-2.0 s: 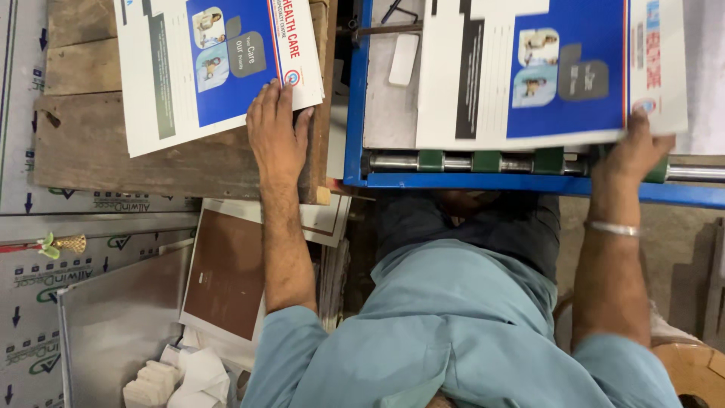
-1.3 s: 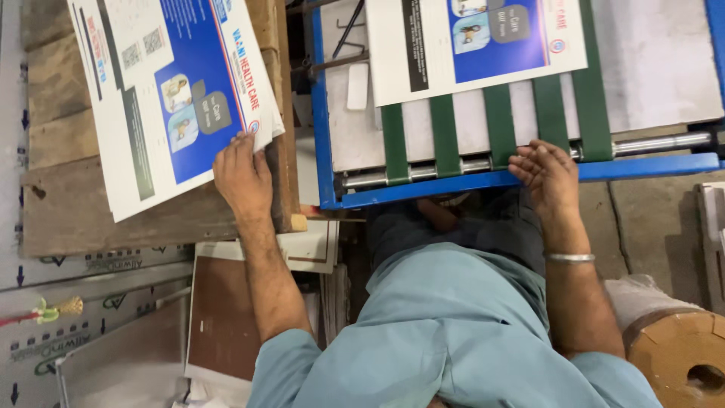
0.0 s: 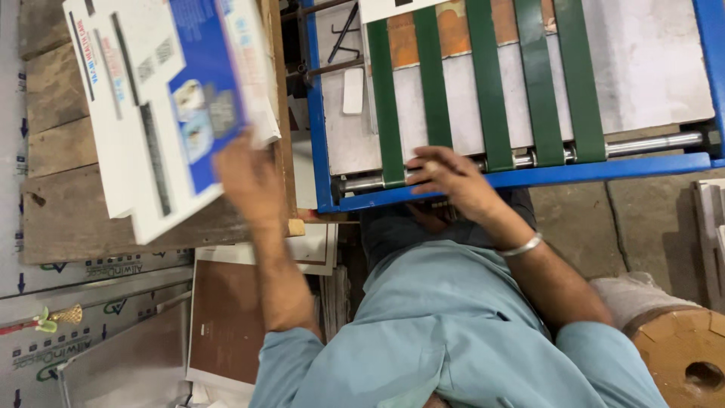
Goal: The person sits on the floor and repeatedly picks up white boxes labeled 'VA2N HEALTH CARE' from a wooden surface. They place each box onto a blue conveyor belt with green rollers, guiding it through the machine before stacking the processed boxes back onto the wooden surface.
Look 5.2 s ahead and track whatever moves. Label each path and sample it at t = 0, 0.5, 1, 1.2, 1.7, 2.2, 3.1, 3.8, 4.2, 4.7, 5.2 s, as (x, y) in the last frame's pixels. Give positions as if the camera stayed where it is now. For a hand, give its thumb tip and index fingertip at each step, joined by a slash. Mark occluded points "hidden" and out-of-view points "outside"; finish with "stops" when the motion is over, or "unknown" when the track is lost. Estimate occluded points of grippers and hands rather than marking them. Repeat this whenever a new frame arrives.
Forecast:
printed health care sheet: (181, 102) (455, 66) (451, 65) (449, 53) outside outside outside hidden hidden hidden hidden
printed health care sheet: (96, 102) (96, 102) (96, 102) (96, 102) (96, 102) (96, 102) (155, 76) (388, 100) (444, 82) (450, 51) outside
left hand: (261, 150)/(255, 130) (314, 166)/(287, 136) (259, 145)/(245, 131) (252, 144)/(243, 135) (249, 152)/(234, 139) (249, 152)/(232, 139) (235, 144)/(224, 134) (349, 174)/(324, 143) (269, 146)/(245, 127) (262, 145)/(243, 125) (258, 149)/(239, 127)
right hand: (431, 164)/(417, 152) (554, 117)/(567, 100) (578, 132)/(587, 117) (574, 110)/(578, 96) (553, 110)/(546, 108) (537, 156)/(532, 150) (514, 152)/(507, 145) (532, 114)/(537, 96) (590, 146)/(597, 130) (554, 113)/(558, 103) (547, 135)/(545, 129)

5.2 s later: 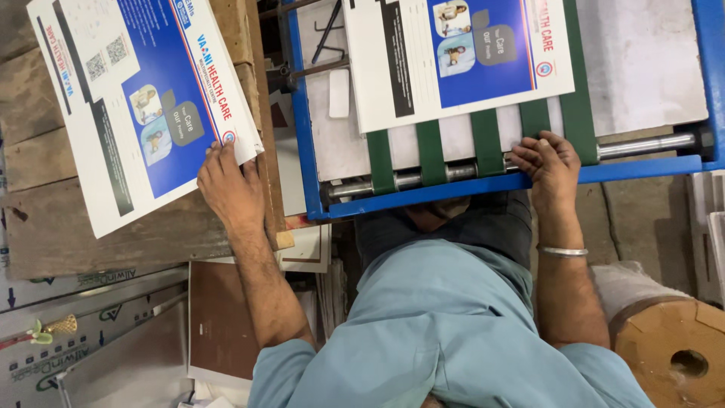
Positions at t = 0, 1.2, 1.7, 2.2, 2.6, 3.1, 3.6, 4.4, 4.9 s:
printed health care sheet: (145, 96) (145, 96) (145, 96) (279, 108) (467, 48) (428, 47) (412, 26) stops
left hand: (250, 163)/(229, 142) (249, 166)/(226, 146) (248, 164)/(230, 146) (382, 172)/(370, 139) (270, 158)/(237, 133) (261, 153)/(242, 140) (254, 145)/(232, 133) (243, 157)/(231, 140) (256, 159)/(238, 137)
right hand: (543, 139)/(541, 132) (538, 144)/(536, 136) (514, 147)/(510, 139) (410, 139)/(407, 123) (586, 97)/(601, 84) (555, 78)/(566, 65) (542, 125)/(539, 117) (539, 149)/(538, 141) (542, 152)/(541, 146)

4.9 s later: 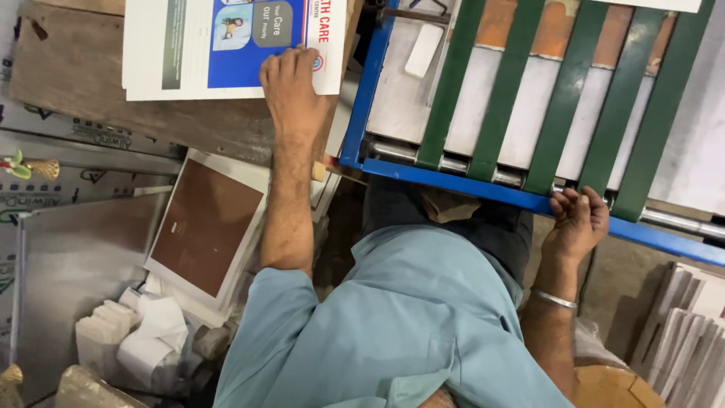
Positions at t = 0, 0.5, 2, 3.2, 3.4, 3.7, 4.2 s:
printed health care sheet: (232, 43) (232, 43) (573, 49) outside outside hidden hidden
printed health care sheet: hidden hidden (240, 14) (240, 14) (240, 14) (240, 14) (205, 60)
right hand: (586, 197)/(586, 191) (548, 163)/(541, 152) (626, 110)/(617, 101) (577, 177)/(573, 174) (592, 178)/(596, 173) (712, 343)/(644, 256) (492, 189)/(549, 150)

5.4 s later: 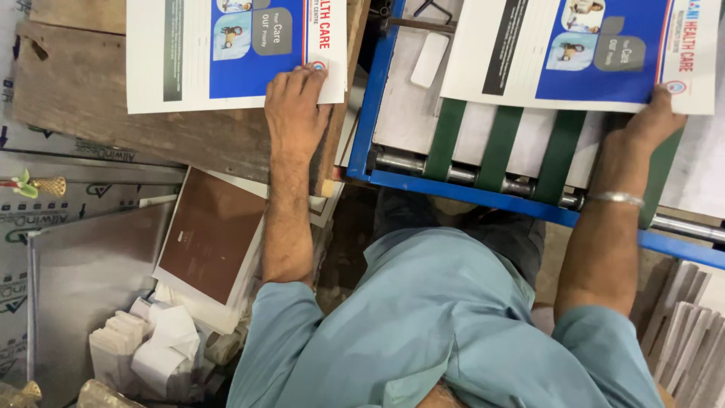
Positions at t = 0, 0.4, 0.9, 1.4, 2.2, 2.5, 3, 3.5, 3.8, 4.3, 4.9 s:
printed health care sheet: (583, 48) (594, 21) (594, 21) (594, 21) hidden hidden hidden hidden hidden hidden hidden
printed health care sheet: (236, 48) (236, 48) (236, 48) (348, 76) (557, 77) (546, 90) (569, 69) (562, 48) stops
printed health care sheet: hidden hidden hidden (232, 58) (232, 58) (232, 58) (232, 58) (232, 58) (205, 50) (236, 79) (240, 89)
left hand: (329, 97)/(322, 69) (327, 100)/(312, 66) (315, 103)/(309, 68) (441, 148)/(443, 106) (329, 94)/(315, 63) (328, 95)/(317, 63) (331, 98)/(320, 65) (323, 100)/(313, 67) (267, 52)/(265, 50) (338, 2)/(335, 11) (354, 22)/(349, 10)
right hand: (660, 84)/(667, 68) (622, 132)/(620, 128) (581, 165)/(576, 159) (472, 140)/(463, 116) (663, 159)/(674, 145) (629, 193)/(642, 179) (632, 140)/(628, 130) (613, 172)/(601, 167) (555, 162)/(539, 155) (380, 158)/(373, 147) (385, 166)/(354, 143)

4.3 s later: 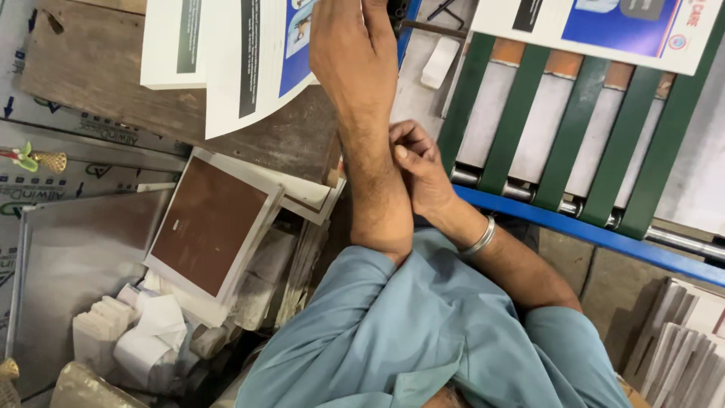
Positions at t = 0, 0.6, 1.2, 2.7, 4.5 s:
printed health care sheet: (266, 57) (270, 67) (384, 68) (593, 55) hidden
printed health care sheet: (176, 43) (176, 43) (176, 43) (176, 43) (563, 93)
left hand: outside (392, 8)/outside (496, 95)/(496, 60) (357, 87)/(344, 55) (357, 56)/(347, 56)
right hand: (398, 149)/(390, 139) (402, 157)/(371, 135) (541, 102)/(503, 86) (649, 117)/(645, 112) (683, 172)/(670, 157)

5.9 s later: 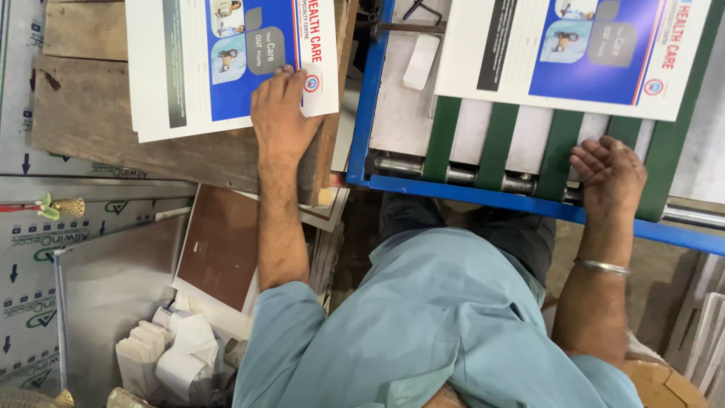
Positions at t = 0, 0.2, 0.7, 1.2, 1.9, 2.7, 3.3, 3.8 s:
printed health care sheet: (230, 57) (230, 57) (336, 81) (502, 69) (543, 88) (551, 63) (590, 26) (590, 26)
printed health care sheet: hidden hidden (153, 105) (153, 105) (153, 105) (153, 105) (153, 105) outside
left hand: (327, 106)/(302, 72) (315, 111)/(299, 71) (431, 145)/(420, 104) (336, 101)/(310, 64) (314, 91)/(303, 72) (326, 103)/(298, 69) (322, 97)/(296, 65) (267, 59)/(259, 40)
right hand: (621, 141)/(604, 139) (603, 145)/(590, 143) (461, 131)/(446, 113) (631, 106)/(646, 85) (626, 189)/(641, 173) (623, 158)/(615, 149) (604, 128)/(596, 124) (567, 128)/(557, 117)

